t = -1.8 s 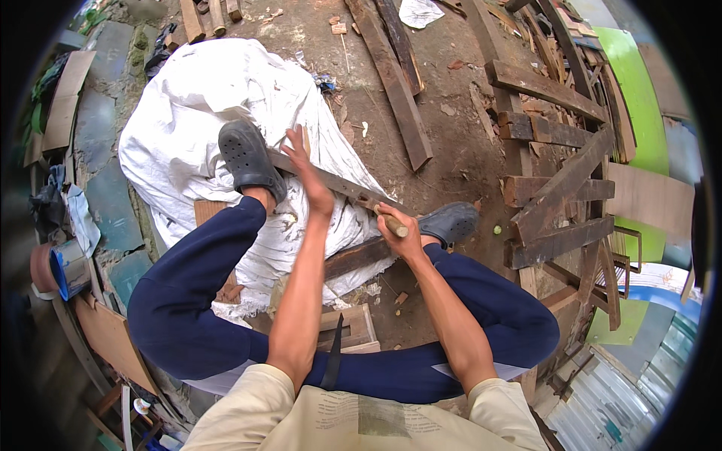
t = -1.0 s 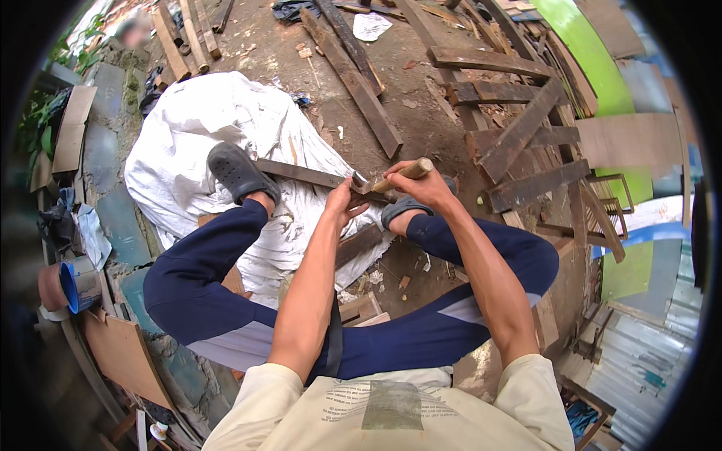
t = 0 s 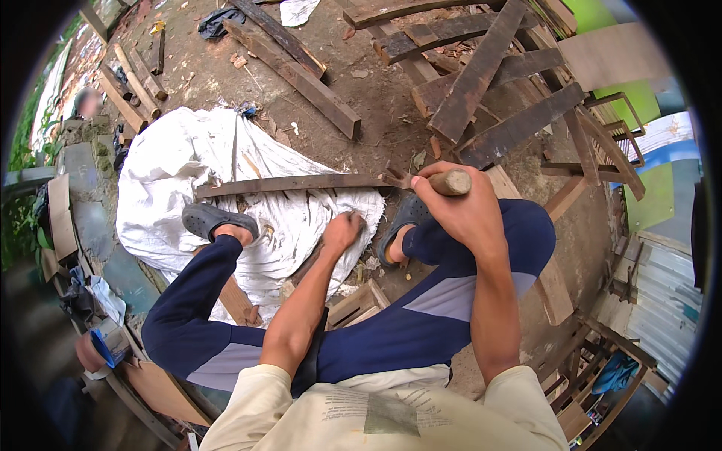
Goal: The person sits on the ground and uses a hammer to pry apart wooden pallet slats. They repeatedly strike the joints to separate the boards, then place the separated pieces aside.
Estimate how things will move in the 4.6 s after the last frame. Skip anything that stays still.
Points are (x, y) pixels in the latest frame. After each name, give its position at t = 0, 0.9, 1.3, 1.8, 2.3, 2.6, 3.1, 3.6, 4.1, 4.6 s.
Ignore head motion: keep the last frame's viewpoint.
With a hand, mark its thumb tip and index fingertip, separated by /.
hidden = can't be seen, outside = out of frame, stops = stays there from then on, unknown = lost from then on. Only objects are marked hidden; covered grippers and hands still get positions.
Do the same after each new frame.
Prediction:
claw hammer with wooden handle: (420, 180) (403, 201) (402, 196) (385, 199) (299, 179) (300, 185) (273, 177) (293, 176) (292, 194) (303, 188)
dark wooden slat with notched ends: (299, 183) (294, 194) (297, 203) (300, 196) (289, 194) hidden hidden hidden (281, 194) hidden
left hand: (362, 215)/(351, 221) (298, 204)/(286, 184) (275, 216)/(267, 187) (286, 207)/(275, 178) (280, 202)/(253, 177) unknown
right hand: (419, 181)/(424, 182) (403, 204)/(408, 197) (402, 203)/(408, 194) (380, 202)/(389, 200) (285, 162)/(304, 176) (279, 175)/(299, 189) (252, 171)/(269, 181) (274, 160)/(289, 172) (280, 151)/(293, 164) (300, 148)/(305, 156)

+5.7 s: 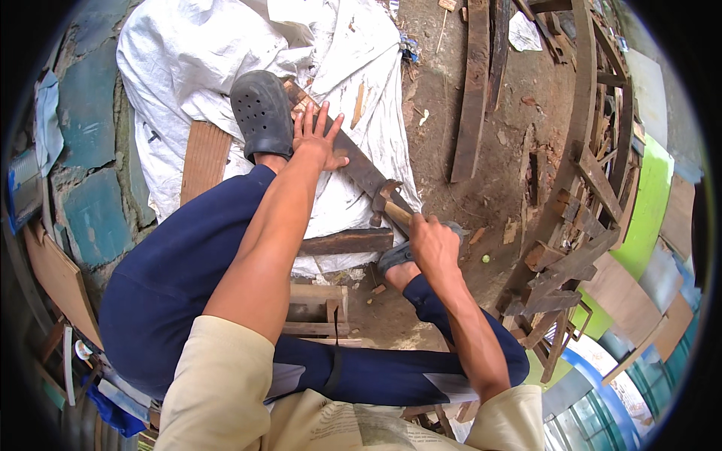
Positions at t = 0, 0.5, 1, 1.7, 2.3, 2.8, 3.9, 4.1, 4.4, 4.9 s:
claw hammer with wooden handle: (397, 214) (389, 210) (382, 199) (380, 187) (379, 192) (365, 177) (419, 244) (401, 214) (371, 185) (388, 208)
right hand: (409, 225)/(421, 227) (401, 228)/(412, 220) (389, 218)/(401, 218) (389, 200)/(395, 215) (383, 213)/(397, 216) (372, 190)/(386, 200) (419, 251)/(429, 257) (406, 231)/(414, 240) (376, 203)/(390, 210) (393, 226)/(406, 233)

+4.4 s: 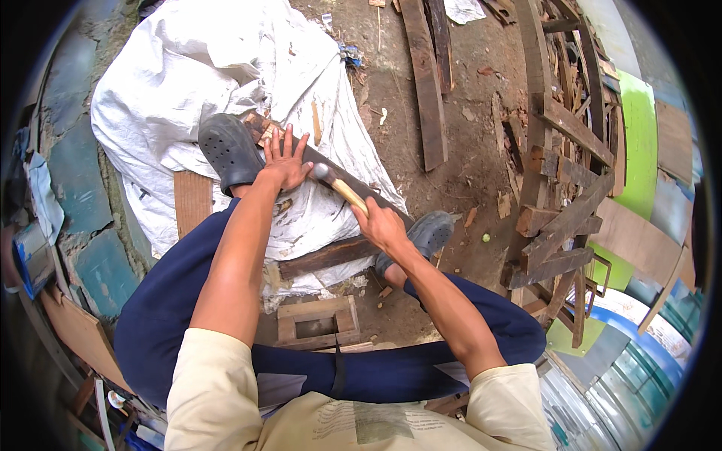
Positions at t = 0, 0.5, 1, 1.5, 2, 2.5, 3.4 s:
claw hammer with wooden handle: (346, 193) (369, 210) (360, 206) (383, 207) (380, 233) (359, 206) (360, 191)
right hand: (355, 208)/(371, 212) (377, 226)/(393, 230) (370, 220)/(387, 222) (390, 215)/(392, 237) (376, 219)/(375, 215) (346, 221)/(367, 201) (355, 209)/(373, 185)

